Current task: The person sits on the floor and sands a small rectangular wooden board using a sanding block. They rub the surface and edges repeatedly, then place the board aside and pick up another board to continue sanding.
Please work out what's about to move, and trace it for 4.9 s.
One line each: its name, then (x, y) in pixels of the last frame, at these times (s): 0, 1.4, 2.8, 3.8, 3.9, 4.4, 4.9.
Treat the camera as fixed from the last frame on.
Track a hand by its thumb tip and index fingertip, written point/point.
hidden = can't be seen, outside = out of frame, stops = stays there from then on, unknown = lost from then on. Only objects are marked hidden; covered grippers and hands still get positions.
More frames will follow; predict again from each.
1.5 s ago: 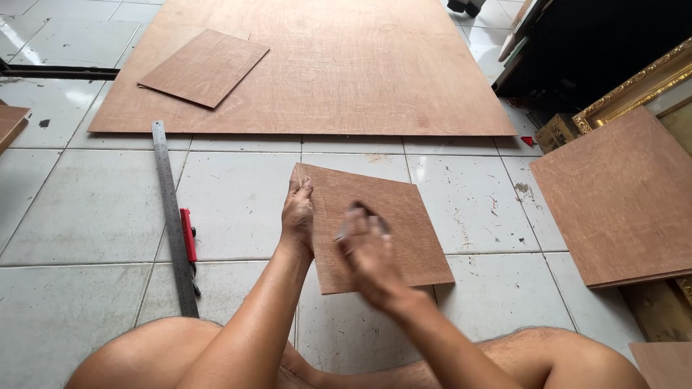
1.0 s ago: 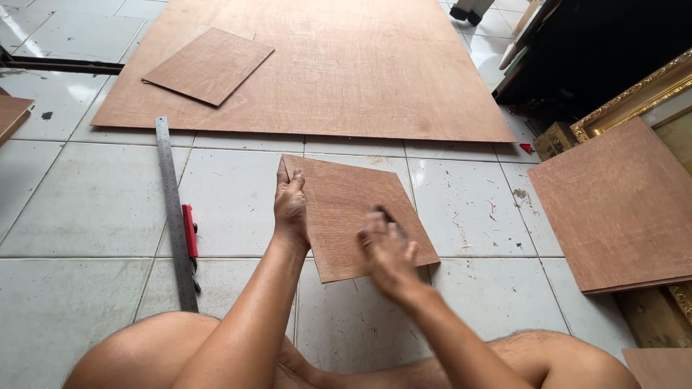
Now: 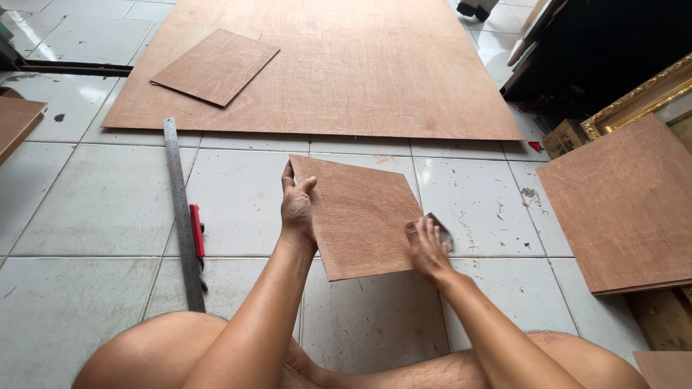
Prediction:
small rectangular plywood board: (362, 218) (367, 222) (375, 229) (384, 229) (385, 228) (389, 224) (392, 227)
folded sandpaper pad: (437, 232) (350, 227) (447, 231) (417, 190) (437, 197) (438, 192) (447, 216)
left hand: (316, 174)/(298, 154) (313, 174)/(296, 153) (328, 173)/(314, 154) (321, 173)/(326, 173) (328, 167)/(333, 167) (322, 164)/(348, 169) (353, 157)/(344, 164)
right hand: (408, 219)/(421, 216) (319, 255)/(326, 220) (418, 212)/(432, 214) (390, 187)/(399, 180) (410, 187)/(422, 183) (414, 177)/(423, 176) (420, 206)/(431, 200)

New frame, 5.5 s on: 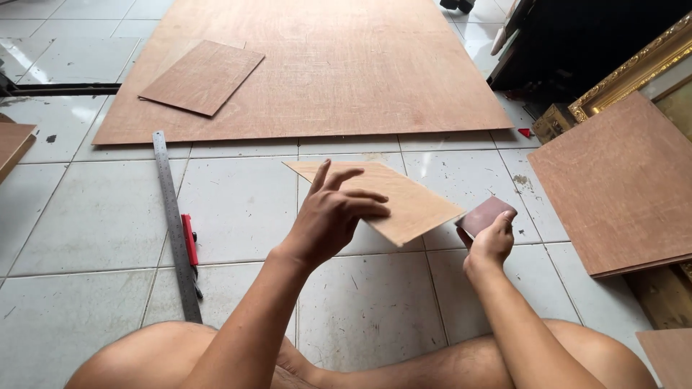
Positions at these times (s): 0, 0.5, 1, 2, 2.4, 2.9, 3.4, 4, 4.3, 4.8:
small rectangular plywood board: (376, 200) (370, 184) (366, 200) (380, 212) (385, 217) (379, 213) (376, 231) (377, 231) (379, 230) (375, 242)
folded sandpaper pad: (486, 217) (414, 192) (345, 211) (364, 208) (424, 213) (439, 220) (435, 215) (426, 216) (386, 202) (354, 209)
left hand: (365, 209)/(387, 213) (331, 188)/(298, 152) (322, 182)/(335, 181) (335, 186)/(346, 182) (345, 191)/(344, 181) (344, 191)/(335, 178) (329, 173)/(322, 173) (322, 178)/(310, 167) (319, 177)/(314, 161) (305, 181)/(302, 165)
right hand: (513, 208)/(500, 212) (414, 202)/(407, 187) (316, 261)/(311, 217) (330, 243)/(339, 207) (396, 220)/(408, 200) (410, 230)/(423, 205) (409, 210)/(422, 201) (392, 231)/(403, 203) (363, 215)/(368, 194) (330, 241)/(333, 208)

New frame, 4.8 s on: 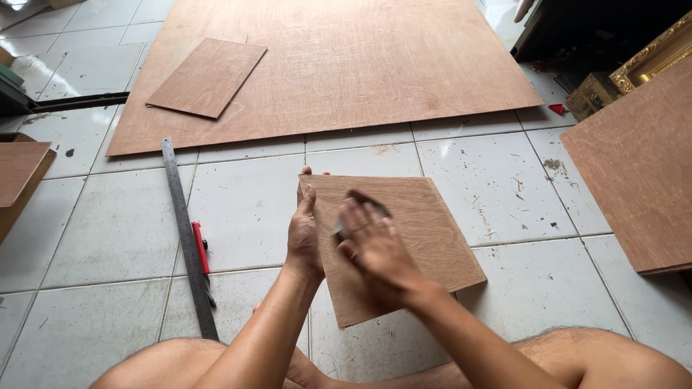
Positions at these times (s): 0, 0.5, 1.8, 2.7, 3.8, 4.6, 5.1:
small rectangular plywood board: (387, 244) (390, 242) (382, 239) (381, 241) (370, 217) (348, 199) (398, 209)
folded sandpaper pad: (363, 211) (357, 198) (436, 184) (412, 191) (398, 213) (374, 219) (444, 199)
left hand: (310, 184)/(308, 165) (299, 181)/(310, 165) (301, 167)/(328, 157) (276, 175)/(314, 159) (313, 177)/(305, 162) (289, 169)/(274, 153) (359, 211)/(356, 185)
right hand: (338, 246)/(342, 210) (326, 227)/(336, 196) (409, 168)/(416, 167) (384, 194)/(391, 179) (369, 225)/(379, 202) (341, 241)/(357, 209) (410, 199)/(428, 178)

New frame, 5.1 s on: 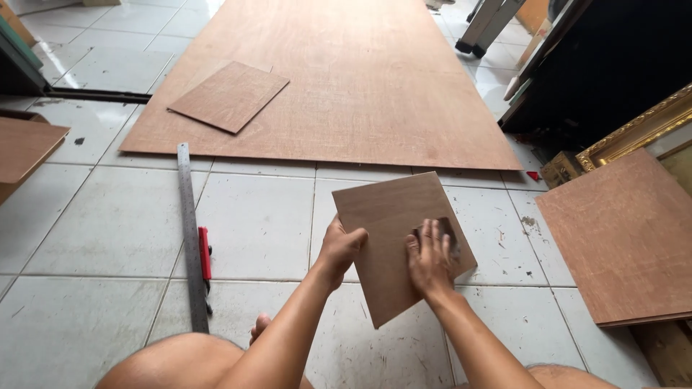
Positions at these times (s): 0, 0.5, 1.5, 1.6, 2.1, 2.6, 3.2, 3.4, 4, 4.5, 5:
small rectangular plywood board: (402, 240) (419, 226) (425, 229) (422, 229) (411, 230) (409, 229) (407, 228) (409, 228) (405, 226) (408, 226) (391, 224)
folded sandpaper pad: (439, 238) (396, 182) (372, 193) (385, 184) (431, 175) (414, 190) (428, 194) (500, 195) (396, 197) (391, 193) (483, 195)
left hand: (368, 237)/(366, 214) (359, 240)/(365, 233) (361, 238)/(367, 237) (357, 241)/(366, 235) (352, 240)/(360, 232) (348, 237)/(351, 231) (348, 237)/(349, 232) (349, 235)/(350, 229) (346, 235)/(348, 229) (348, 235)/(349, 229) (328, 227)/(331, 216)
right hand: (411, 234)/(426, 218) (378, 203)/(372, 175) (361, 229)/(343, 201) (378, 214)/(363, 186) (434, 193)/(415, 166) (406, 203)/(394, 187) (425, 198)/(418, 204) (501, 200)/(497, 197) (397, 210)/(390, 194) (377, 209)/(365, 195) (486, 202)/(482, 194)

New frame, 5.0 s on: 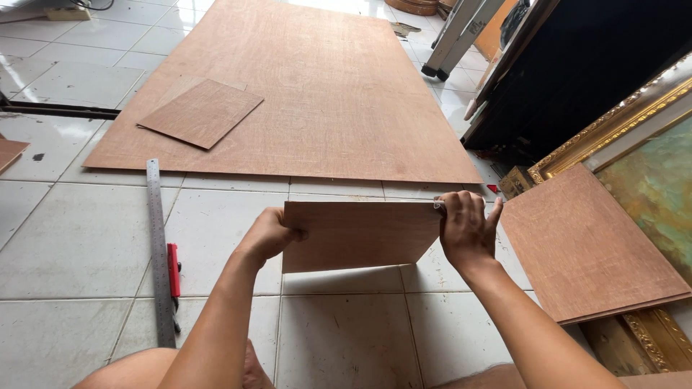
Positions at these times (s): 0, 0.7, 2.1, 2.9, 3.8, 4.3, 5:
small rectangular plywood board: (362, 234) (253, 235) (339, 210) (348, 211) (351, 210) stops
folded sandpaper pad: (446, 205) (388, 214) (396, 137) (347, 161) (391, 148) (409, 168) (392, 160)
left hand: (301, 239)/(304, 228) (323, 224)/(318, 235) (318, 192)/(324, 191) (329, 195)/(333, 199) (329, 197)/(335, 195) (327, 197)/(325, 206) (331, 190)/(327, 207)
right hand: (449, 212)/(445, 204) (389, 236)/(378, 216) (388, 167)/(380, 134) (336, 186)/(320, 170) (384, 167)/(370, 151) (401, 170)/(393, 171) (383, 172)/(370, 162)

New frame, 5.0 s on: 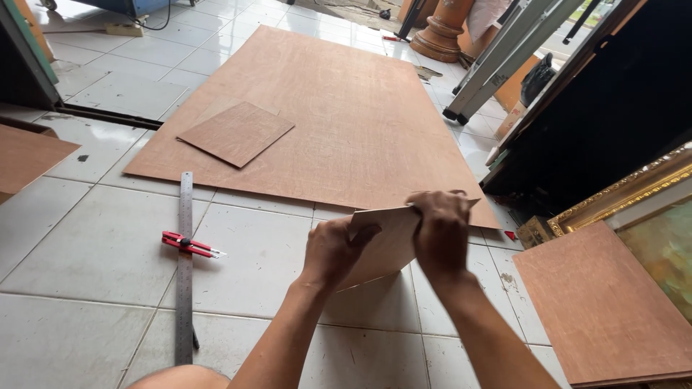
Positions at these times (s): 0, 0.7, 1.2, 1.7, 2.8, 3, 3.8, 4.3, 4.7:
small rectangular plywood board: (391, 243) (400, 247) (408, 255) (373, 248) (395, 265) (403, 268) (399, 271) (402, 273) (417, 273)
folded sandpaper pad: (430, 202) (381, 201) (478, 207) (387, 182) (445, 226) (476, 236) (464, 235) (451, 227) (481, 240)
left hand: (372, 225)/(366, 241) (366, 235)/(361, 250) (382, 240)/(383, 245) (366, 249)/(361, 232) (360, 264)/(348, 272) (368, 263)/(356, 271) (366, 264)/(354, 273) (368, 266)/(352, 278) (378, 266)/(360, 277)
right hand: (420, 212)/(409, 201) (367, 234)/(348, 206) (481, 234)/(482, 197) (385, 193)/(379, 179) (443, 238)/(437, 219) (475, 247)/(467, 234) (466, 248)/(451, 227) (463, 247)/(442, 221) (493, 255)/(474, 236)

